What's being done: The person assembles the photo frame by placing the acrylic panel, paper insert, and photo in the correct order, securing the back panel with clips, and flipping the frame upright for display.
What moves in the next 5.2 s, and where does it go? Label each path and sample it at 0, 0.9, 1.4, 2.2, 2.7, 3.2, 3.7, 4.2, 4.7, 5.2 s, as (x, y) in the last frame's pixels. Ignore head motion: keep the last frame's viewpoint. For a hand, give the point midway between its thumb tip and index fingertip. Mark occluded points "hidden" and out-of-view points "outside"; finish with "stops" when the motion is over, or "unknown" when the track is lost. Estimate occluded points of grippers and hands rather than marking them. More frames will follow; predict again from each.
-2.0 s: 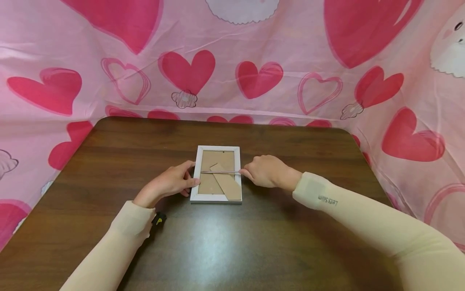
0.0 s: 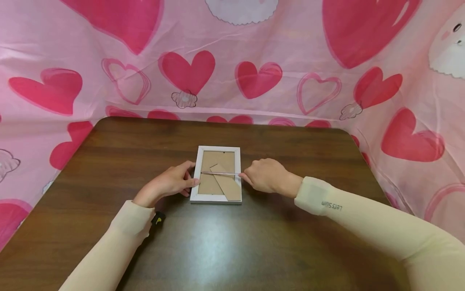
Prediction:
white photo frame with cardboard back: (217, 174) (217, 174) (217, 174) (217, 174) (228, 162) (223, 174) (217, 186) (217, 183) (217, 176) (217, 174)
screwdriver with black and yellow handle: (245, 175) (260, 173) (253, 173) (230, 181) (224, 178) (218, 176) (213, 174) (215, 166) (220, 162) (224, 160)
right hand: (248, 180) (261, 175) (254, 174) (241, 169) (214, 182) (211, 182) (204, 165) (208, 159) (215, 154) (223, 155)

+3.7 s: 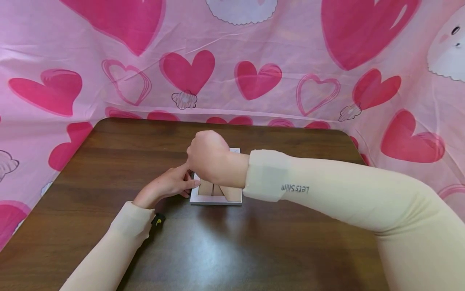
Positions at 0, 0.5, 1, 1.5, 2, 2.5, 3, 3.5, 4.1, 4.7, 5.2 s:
white photo frame with cardboard back: (217, 187) (217, 183) (217, 177) stops
screwdriver with black and yellow handle: (214, 174) (216, 166) (221, 162) (224, 160) (231, 161) (226, 163) (233, 162) (244, 167) (248, 174) (250, 182) (250, 183)
right hand: (205, 165) (209, 159) (215, 154) (223, 155) (229, 158) (223, 161) (232, 161) (245, 169) (252, 179) (254, 187) (253, 187)

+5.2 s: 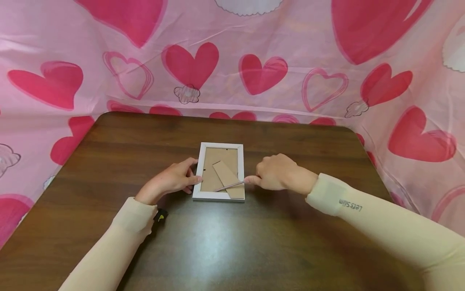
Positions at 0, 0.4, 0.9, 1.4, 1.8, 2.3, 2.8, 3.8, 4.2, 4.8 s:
screwdriver with black and yellow handle: (254, 180) (255, 184) (256, 185) (256, 188) (256, 192) (256, 190) (278, 166) stops
right hand: (256, 185) (259, 189) (260, 193) (260, 196) (256, 196) (257, 195) (279, 173) stops

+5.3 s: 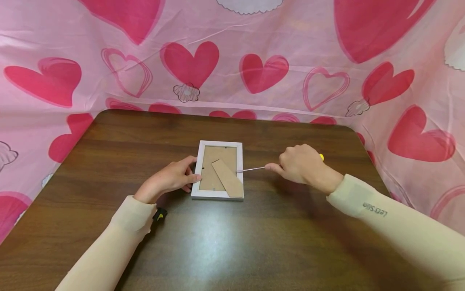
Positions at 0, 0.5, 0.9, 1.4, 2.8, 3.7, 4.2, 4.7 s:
screwdriver with black and yellow handle: (279, 165) (278, 162) (275, 160) (272, 156) (264, 152) (272, 155) (265, 150) (261, 148)
right hand: (280, 170) (278, 166) (275, 164) (272, 160) (264, 155) (273, 160) (266, 153) (261, 152)

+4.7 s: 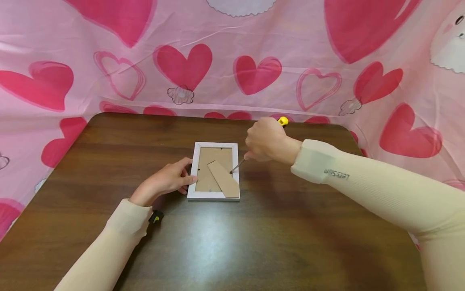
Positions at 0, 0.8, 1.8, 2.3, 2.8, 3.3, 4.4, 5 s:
screwdriver with black and yellow handle: (256, 149) (264, 152) (292, 156) (296, 162) (296, 164) (296, 165) (301, 165) (304, 166)
right hand: (256, 153) (262, 157) (290, 157) (293, 162) (294, 163) (295, 167) (300, 165) (295, 154)

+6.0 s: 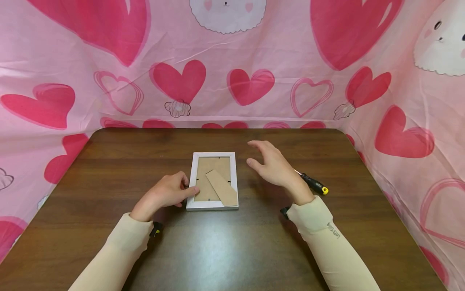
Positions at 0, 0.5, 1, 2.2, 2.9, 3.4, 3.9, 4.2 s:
white photo frame with cardboard back: (213, 180) (213, 180) (210, 178) (209, 172) (209, 170) (208, 167) (213, 166) (218, 166)
left hand: (191, 191) (190, 192) (183, 186) (185, 175) (188, 173) (189, 166) (201, 164) (213, 168)

